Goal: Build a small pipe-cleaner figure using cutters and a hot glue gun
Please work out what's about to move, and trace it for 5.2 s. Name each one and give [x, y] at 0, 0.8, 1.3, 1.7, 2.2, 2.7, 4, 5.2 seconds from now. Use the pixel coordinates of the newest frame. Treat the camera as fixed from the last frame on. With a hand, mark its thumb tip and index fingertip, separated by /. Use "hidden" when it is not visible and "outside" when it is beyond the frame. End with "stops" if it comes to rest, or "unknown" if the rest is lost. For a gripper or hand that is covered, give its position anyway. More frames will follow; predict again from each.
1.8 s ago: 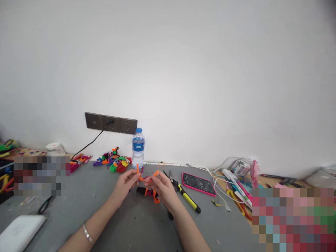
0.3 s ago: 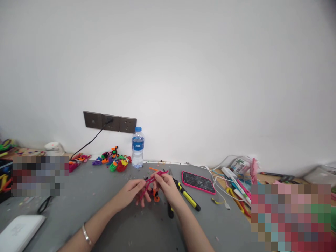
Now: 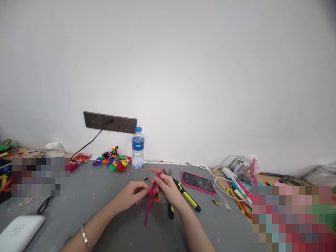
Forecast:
magenta pipe cleaner: [149, 200] [141, 179] [141, 191] [148, 185] [143, 172] [146, 173] [142, 175] [147, 188]
magenta pipe cleaner: [155, 184] [166, 186] hidden hidden hidden hidden [164, 202] [164, 202]
left hand: [151, 189]/[149, 197] [141, 174]/[139, 173] [148, 183]/[147, 185] [150, 186]/[147, 189] [141, 174]/[137, 175] [142, 175]/[136, 177] [140, 172]/[136, 177] [151, 189]/[145, 192]
right hand: [154, 176]/[151, 184] [163, 177]/[164, 171] [150, 182]/[148, 178] [154, 176]/[156, 177] [152, 178]/[152, 179] [155, 175]/[157, 178] [152, 184]/[152, 179] [150, 181]/[153, 185]

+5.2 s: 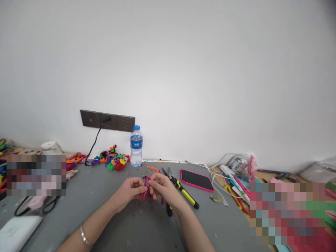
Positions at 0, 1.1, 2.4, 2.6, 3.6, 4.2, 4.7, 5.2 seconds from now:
magenta pipe cleaner: [146, 186] [147, 182] [148, 185] [148, 185] [148, 192] [149, 193] [150, 188] [149, 183]
left hand: [150, 187]/[143, 191] [150, 189]/[143, 190] [149, 195]/[144, 196] [149, 195]/[144, 197] [150, 202]/[148, 207] [151, 205]/[149, 210] [151, 199]/[150, 198] [150, 182]/[149, 191]
right hand: [149, 180]/[151, 184] [148, 182]/[150, 182] [149, 178]/[148, 180] [149, 177]/[147, 179] [148, 186]/[145, 180] [150, 186]/[147, 185] [152, 180]/[151, 179] [153, 174]/[154, 175]

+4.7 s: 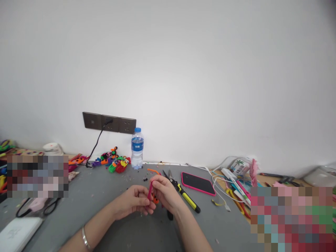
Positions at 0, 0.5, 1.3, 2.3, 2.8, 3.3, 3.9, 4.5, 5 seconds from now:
magenta pipe cleaner: [151, 190] [149, 185] [145, 175] [139, 170] [137, 168] [137, 168] [141, 172] [140, 171] [138, 173]
yellow and black cutters: [178, 189] [178, 189] [178, 189] [181, 173] [158, 187] [156, 187] [157, 184] [157, 184] [181, 179]
left hand: [152, 201]/[151, 201] [150, 185]/[149, 193] [143, 178]/[142, 185] [138, 173]/[139, 177] [137, 172]/[137, 175] [137, 173]/[137, 175] [139, 177]/[141, 178] [137, 175]/[139, 177] [134, 176]/[134, 180]
right hand: [152, 182]/[151, 181] [154, 176]/[155, 178] [162, 176]/[161, 175] [188, 164]/[178, 169] [165, 181]/[150, 187] [163, 182]/[148, 188] [160, 183]/[148, 191] [151, 181]/[149, 177] [175, 175]/[177, 174]

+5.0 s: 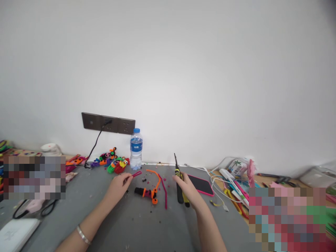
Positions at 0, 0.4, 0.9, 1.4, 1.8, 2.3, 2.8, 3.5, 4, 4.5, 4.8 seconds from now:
magenta pipe cleaner: [136, 174] [135, 174] [140, 180] [151, 214] [146, 227] stops
magenta pipe cleaner: [165, 190] [165, 190] [166, 190] [166, 176] [156, 181] [152, 178] [146, 188] [144, 191] [142, 193] stops
short magenta pipe cleaner piece: hidden hidden hidden [151, 219] [156, 234] stops
yellow and black cutters: [179, 180] [173, 187] [178, 190] stops
left hand: [133, 177]/[133, 181] [130, 176]/[134, 174] [135, 178]/[140, 181] [147, 205]/[152, 208] [144, 191]/[145, 193] [147, 192]/[149, 194] [142, 182]/[145, 180] [148, 189]/[144, 194] [149, 191]/[144, 196] stops
right hand: [173, 176]/[176, 175] [170, 194]/[177, 185] [165, 187]/[166, 187] [165, 175]/[164, 174] [154, 179]/[154, 177] [151, 179]/[149, 181] [153, 176]/[150, 176] [146, 186]/[149, 186] stops

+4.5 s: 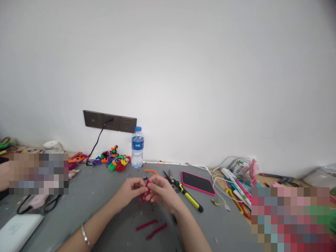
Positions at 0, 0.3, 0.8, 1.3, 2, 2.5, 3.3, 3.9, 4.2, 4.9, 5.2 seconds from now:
magenta pipe cleaner: [146, 192] [147, 193] [148, 200] [150, 198] [148, 179] [144, 176] [150, 177] [149, 195] [149, 186] [139, 171] [134, 169]
left hand: [150, 188]/[145, 193] [150, 190]/[146, 195] [146, 186]/[146, 188] [147, 183]/[144, 188] [142, 175]/[141, 179] [140, 172]/[139, 175] [143, 176]/[142, 180] [152, 194]/[151, 200] [151, 188]/[150, 196] [140, 176]/[144, 179] [137, 171]/[140, 175]
right hand: [148, 184]/[149, 184] [146, 184]/[148, 186] [144, 188]/[147, 192] [143, 186]/[146, 188] [144, 181]/[148, 181] [151, 177]/[148, 177] [156, 175]/[155, 176] [149, 189]/[150, 189] [148, 181]/[150, 183] [171, 199]/[177, 184] [174, 187]/[177, 178]

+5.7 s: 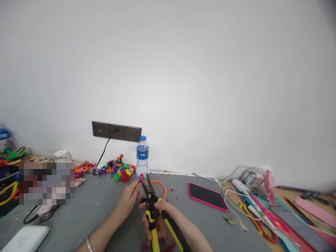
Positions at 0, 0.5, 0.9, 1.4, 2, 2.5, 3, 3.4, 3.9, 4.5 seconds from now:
magenta pipe cleaner: [153, 243] [153, 243] [153, 243] [153, 243] [153, 243] [160, 241] [175, 249] [168, 230] [172, 229] [163, 211]
magenta pipe cleaner: [141, 179] [146, 184] [145, 184] [155, 198] [153, 232] [157, 240] [174, 251] [167, 231] [170, 231] [161, 213]
short magenta pipe cleaner piece: [167, 251] [167, 251] [167, 251] [167, 251] [167, 251] [167, 251] outside [169, 234] [174, 236] [164, 217]
yellow and black cutters: [154, 210] [156, 206] [160, 206] [185, 195] [182, 204] stops
left hand: [143, 183]/[143, 193] [146, 190]/[147, 198] [145, 189]/[148, 192] [153, 203]/[153, 211] [159, 223]/[148, 232] [148, 239]/[151, 242] outside [157, 231]/[161, 227] [159, 230]/[157, 220] [158, 206]/[147, 204]
right hand: [153, 201]/[142, 208] [153, 201]/[146, 200] [151, 200]/[152, 194] [178, 192]/[186, 179] [182, 182]/[183, 175] [186, 180]/[192, 169] [188, 179]/[192, 168] [189, 180]/[192, 169] [188, 178]/[191, 169] [163, 208]/[161, 203]

